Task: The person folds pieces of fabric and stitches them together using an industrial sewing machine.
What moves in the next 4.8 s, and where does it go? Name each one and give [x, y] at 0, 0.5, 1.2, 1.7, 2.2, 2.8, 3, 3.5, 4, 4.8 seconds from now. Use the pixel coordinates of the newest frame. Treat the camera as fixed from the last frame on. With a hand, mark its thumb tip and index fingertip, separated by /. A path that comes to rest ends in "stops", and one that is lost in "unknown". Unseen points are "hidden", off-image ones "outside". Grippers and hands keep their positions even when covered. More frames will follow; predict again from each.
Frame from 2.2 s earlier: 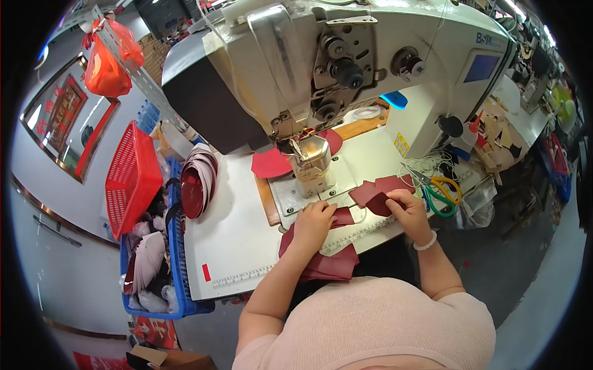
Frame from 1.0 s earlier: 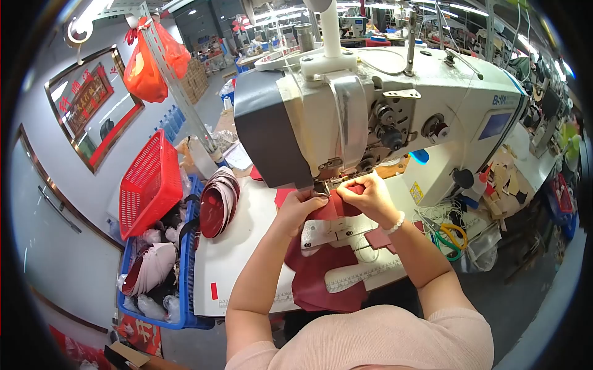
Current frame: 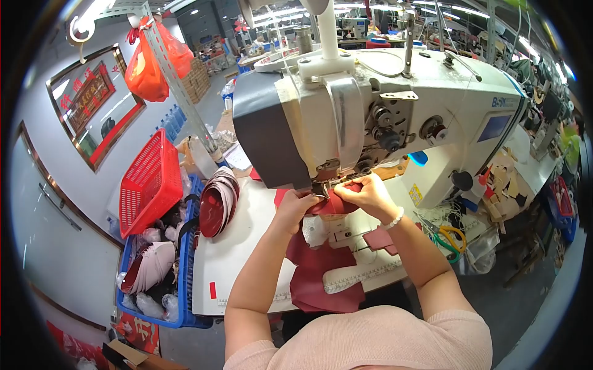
large U-shaped red fabric piece: [300, 233] [302, 204] [303, 196] [293, 201] [295, 199] [312, 207] [311, 205] [308, 206] [294, 202] [292, 199]
small notched red fabric piece: [347, 198] [344, 202] [338, 187] [339, 188] [362, 196] [347, 198] [347, 197] [344, 197] [343, 196] [333, 189]
left hand: [319, 196]/[322, 193] [321, 213]/[324, 207] [315, 203]/[318, 199] [307, 247]/[318, 243] [316, 218]/[314, 209] [323, 201]/[324, 193] [322, 197]/[325, 192] [321, 198]/[320, 191] [321, 220]/[327, 212] [309, 208]/[304, 190]
right hand: [338, 191]/[344, 191] [352, 216]/[345, 209] [352, 194]/[340, 188] [363, 201]/[355, 192] [370, 195]/[365, 194] [343, 192]/[345, 185] [341, 192]/[340, 178] [341, 191]/[341, 174] [352, 214]/[346, 209] [353, 192]/[337, 188]

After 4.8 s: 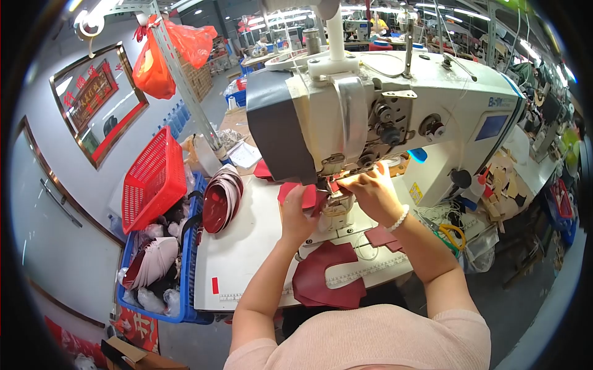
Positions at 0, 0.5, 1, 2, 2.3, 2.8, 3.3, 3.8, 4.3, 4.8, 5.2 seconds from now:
small notched red fabric piece: [336, 185] hidden hidden [359, 185] stops
small notched red fabric piece: hidden hidden hidden [386, 233] [389, 234] [402, 229] [392, 220] [394, 216] [393, 220] [357, 230] [361, 243]
small notched red fabric piece: hidden hidden hidden hidden hidden [441, 226] [441, 226] [418, 229] [405, 235] [381, 220] [381, 220]
left hand: [312, 204]/[308, 186] [266, 192]/[259, 186] [279, 197]/[272, 190] [383, 253]/[387, 246] [387, 243]/[388, 239] [386, 239]/[382, 237] [391, 208]/[392, 217] [395, 218]/[393, 219] [399, 228]/[395, 222] [351, 228]/[348, 225] [367, 257]/[366, 242]
right hand: [355, 188]/[340, 183] [342, 177]/[344, 175] [361, 186]/[363, 182] [395, 241]/[395, 238] [396, 240]/[394, 237] [414, 236]/[417, 234] [397, 228]/[399, 223] [402, 224]/[403, 216] [404, 223]/[402, 218] [411, 213]/[414, 207] [371, 238]/[362, 235]

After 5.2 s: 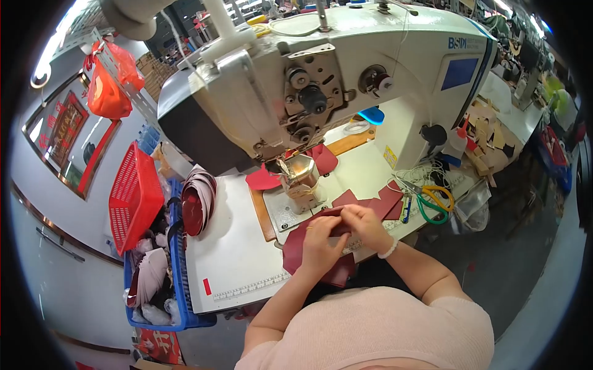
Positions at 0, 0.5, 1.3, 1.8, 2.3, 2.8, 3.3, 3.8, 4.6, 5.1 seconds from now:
small notched red fabric piece: [334, 221] [320, 219] [317, 223] [307, 237] [301, 231] [282, 185] [282, 187] [281, 184] [333, 243] [361, 219]
large U-shaped red fabric piece: [296, 252] [296, 252] [296, 252] [296, 252] [296, 252] [296, 252] [296, 252] [296, 252] [296, 252] [307, 268]
left hand: [343, 235]/[337, 220] [315, 229]/[302, 210] [309, 242]/[305, 236] [300, 234]/[296, 231] [300, 227]/[296, 223] [281, 175]/[285, 174] [280, 176]/[285, 175] [273, 170]/[280, 170] [321, 251]/[324, 245] [317, 231]/[314, 219]
right hand: [343, 214]/[335, 212] [341, 220]/[336, 209] [325, 207]/[321, 198] [315, 239]/[313, 229] [311, 229]/[312, 229] [347, 235]/[351, 230] [350, 237]/[352, 232] [350, 237]/[351, 233] [351, 227]/[343, 218] [366, 221]/[369, 216]

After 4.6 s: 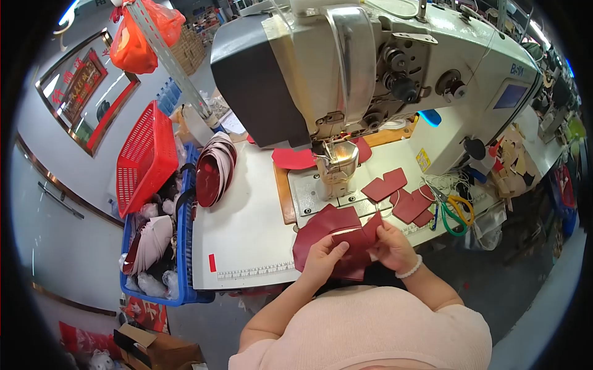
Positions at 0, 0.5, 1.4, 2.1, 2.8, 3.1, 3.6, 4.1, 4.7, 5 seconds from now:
small notched red fabric piece: [359, 238] [391, 218] [356, 202] [353, 163] [344, 165] [348, 165] [341, 153] [343, 147] [357, 160] [348, 161]
large U-shaped red fabric piece: [310, 240] [332, 262] [206, 227] [296, 205] [307, 183] [307, 169] [303, 161] [292, 160] [297, 160] [311, 176]
left hand: [346, 244]/[350, 238] [341, 221]/[340, 209] [201, 200]/[195, 190] [322, 159]/[324, 155] [324, 178]/[323, 165] [326, 183]/[331, 179] [319, 166]/[320, 160] [308, 210]/[307, 205] [316, 172]/[316, 168] [322, 168]/[324, 165]
right hand: [381, 224]/[373, 214] [396, 220]/[399, 216] [361, 202]/[357, 195] [344, 153]/[348, 155] [352, 181]/[349, 169] [357, 182]/[349, 178] [351, 163]/[342, 153] [368, 156]/[356, 149] [364, 150]/[364, 149] [344, 152]/[346, 150]

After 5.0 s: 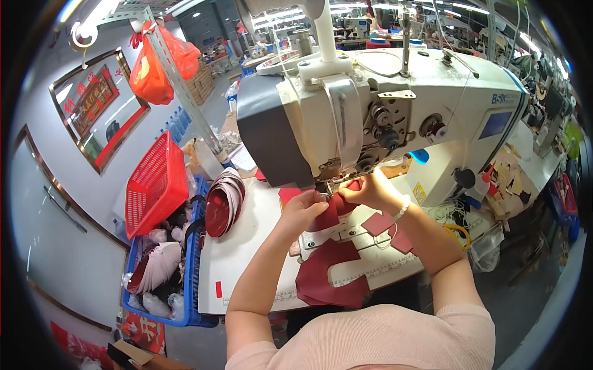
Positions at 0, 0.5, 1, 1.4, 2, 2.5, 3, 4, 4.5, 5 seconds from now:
small notched red fabric piece: [347, 198] [348, 196] [346, 196] [346, 194] [339, 188] hidden hidden [364, 184] stops
large U-shaped red fabric piece: [315, 212] [316, 207] [308, 205] [299, 198] [298, 197] [290, 187] [292, 192] [301, 200] stops
small notched red fabric piece: hidden hidden hidden hidden hidden hidden hidden [398, 198] [359, 243] [339, 254]
left hand: [324, 205]/[327, 202] [326, 197]/[330, 193] [328, 218]/[317, 195] [327, 219]/[332, 212] [315, 206]/[310, 188] [264, 178]/[256, 174] [325, 184]/[326, 187] [393, 250]/[392, 231] [347, 240]/[349, 239] [334, 250]/[329, 249]
right hand: [344, 190]/[346, 188] [344, 190]/[342, 178] [351, 206]/[350, 189] [355, 212]/[349, 207] [357, 190]/[340, 185] [350, 171]/[353, 169] [385, 201]/[383, 197] [402, 194]/[401, 191] [374, 242]/[376, 238] [347, 254]/[346, 247]

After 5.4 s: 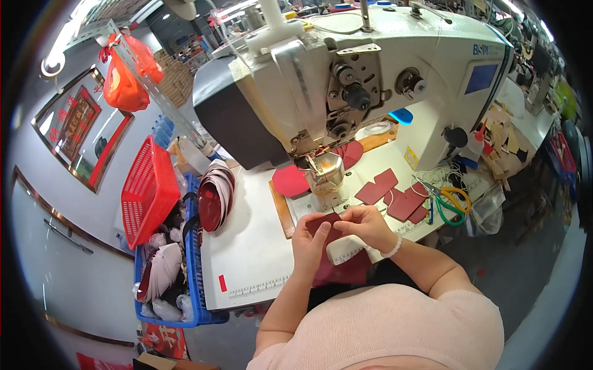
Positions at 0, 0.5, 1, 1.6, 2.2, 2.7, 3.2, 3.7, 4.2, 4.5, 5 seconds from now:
small notched red fabric piece: [324, 228] [309, 183] [309, 183] [308, 180] [366, 239] [370, 251] [383, 220] [376, 222] [350, 230] [347, 202] [339, 173]
large U-shaped red fabric piece: [333, 271] [333, 271] [333, 271] [333, 271] [333, 271] [333, 271] [333, 271] [329, 268] [315, 269] [189, 250] [303, 188]
left hand: [326, 220]/[323, 219] [305, 171]/[309, 169] [305, 171]/[310, 169] [296, 166]/[302, 165] [354, 252]/[355, 250] [359, 254]/[356, 248] [334, 235]/[330, 220] [334, 235]/[332, 224] [289, 277]/[290, 275] [177, 228]/[177, 223] [311, 176]/[311, 175]
right hand: [337, 226]/[338, 226] [363, 237]/[364, 232] [362, 239]/[364, 233] [362, 238]/[365, 234] [374, 226]/[362, 222] [379, 241]/[380, 220] [390, 219]/[390, 214] [382, 222]/[382, 218] [354, 234]/[348, 232] [355, 201]/[350, 196] [331, 166]/[333, 166]

